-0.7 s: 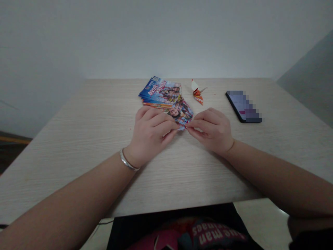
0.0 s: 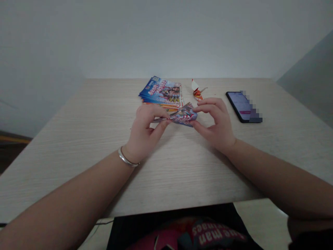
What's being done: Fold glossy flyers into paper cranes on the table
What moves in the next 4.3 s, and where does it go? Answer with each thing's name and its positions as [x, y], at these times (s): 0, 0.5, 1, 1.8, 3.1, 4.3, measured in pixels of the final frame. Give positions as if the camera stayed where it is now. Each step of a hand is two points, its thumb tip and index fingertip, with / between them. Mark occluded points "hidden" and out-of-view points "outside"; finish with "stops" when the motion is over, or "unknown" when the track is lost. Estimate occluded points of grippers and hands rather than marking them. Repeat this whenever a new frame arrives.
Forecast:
colorful glossy flyer sheet: [183, 116] [181, 116] [180, 106] [179, 113] [181, 120] [183, 124]
left hand: [170, 120]/[169, 120] [170, 119]/[168, 119] [160, 108]/[154, 105] [174, 119]/[178, 116] [183, 133]/[161, 90] [180, 129]/[183, 128]
right hand: [191, 121]/[192, 112] [190, 123]/[193, 112] [195, 117]/[196, 110] [191, 114]/[191, 112] [185, 121]/[193, 116] [183, 122]/[190, 117]

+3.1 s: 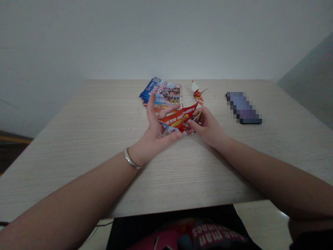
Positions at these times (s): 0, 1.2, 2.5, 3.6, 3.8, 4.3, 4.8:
colorful glossy flyer sheet: [182, 121] [184, 125] [184, 129] [181, 118] stops
left hand: [184, 134]/[162, 92] [181, 130]/[184, 129] [175, 131]/[177, 131] unknown
right hand: [185, 122]/[193, 117] [184, 123]/[190, 118] [185, 124]/[186, 123] [187, 126]/[185, 126] [186, 125]/[186, 128] [189, 118]/[192, 124] [189, 119]/[190, 122]

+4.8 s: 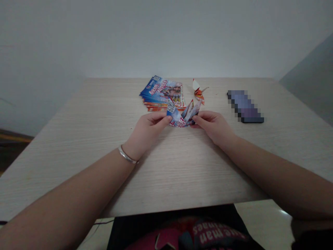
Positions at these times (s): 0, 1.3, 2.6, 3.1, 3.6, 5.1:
colorful glossy flyer sheet: [182, 117] [182, 116] [182, 121] [181, 125] [180, 130] [182, 135]
left hand: [172, 117]/[173, 124] [178, 120]/[173, 110] [178, 125]/[179, 124] [180, 125]/[177, 124] [183, 123]/[177, 124] [183, 128]/[180, 129]
right hand: [190, 117]/[191, 120] [188, 120]/[192, 112] [186, 124]/[188, 124] [182, 129]/[185, 123] [182, 125]/[185, 125] [183, 128]/[186, 127]

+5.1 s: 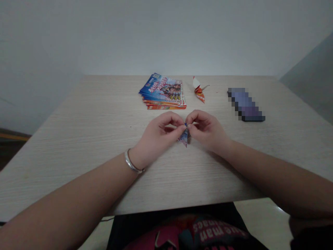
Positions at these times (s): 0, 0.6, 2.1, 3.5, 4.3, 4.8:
colorful glossy flyer sheet: [184, 135] [183, 139] [180, 119] [179, 119] [181, 130] [180, 133]
left hand: [185, 128]/[182, 129] [185, 125]/[180, 127] [184, 132]/[182, 128] [180, 136]/[179, 140] [180, 129]/[177, 134] [181, 124]/[178, 130]
right hand: [185, 128]/[188, 127] [182, 124]/[187, 125] [179, 132]/[183, 127] [181, 138]/[180, 128] [179, 129]/[184, 129] [180, 133]/[185, 125]

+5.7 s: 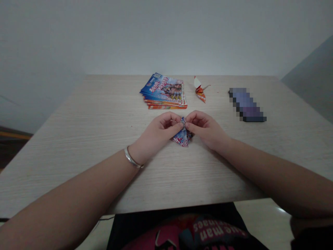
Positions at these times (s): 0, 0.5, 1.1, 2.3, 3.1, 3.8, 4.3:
colorful glossy flyer sheet: [183, 134] [183, 135] [184, 139] [182, 141] [181, 142] [182, 134] [181, 130]
left hand: [186, 125]/[181, 126] [186, 125]/[180, 122] [187, 128]/[183, 127] [190, 129]/[182, 128] [187, 127]/[181, 129] [183, 126]/[179, 125] [179, 132]/[178, 122]

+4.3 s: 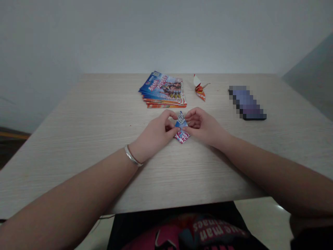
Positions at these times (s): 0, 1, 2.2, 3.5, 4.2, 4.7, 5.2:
colorful glossy flyer sheet: [182, 129] [180, 128] [178, 130] [191, 124] stops
left hand: [179, 130]/[178, 120] [175, 131]/[179, 125] [183, 140]/[181, 119] [185, 144]/[189, 129] [185, 150]/[186, 129] [182, 144]/[188, 130] [183, 144]/[188, 131]
right hand: [182, 130]/[186, 120] [175, 138]/[181, 129] [181, 131]/[184, 126] [186, 119]/[194, 113] [196, 111]/[201, 111] [194, 115]/[191, 110] [195, 114]/[195, 112]

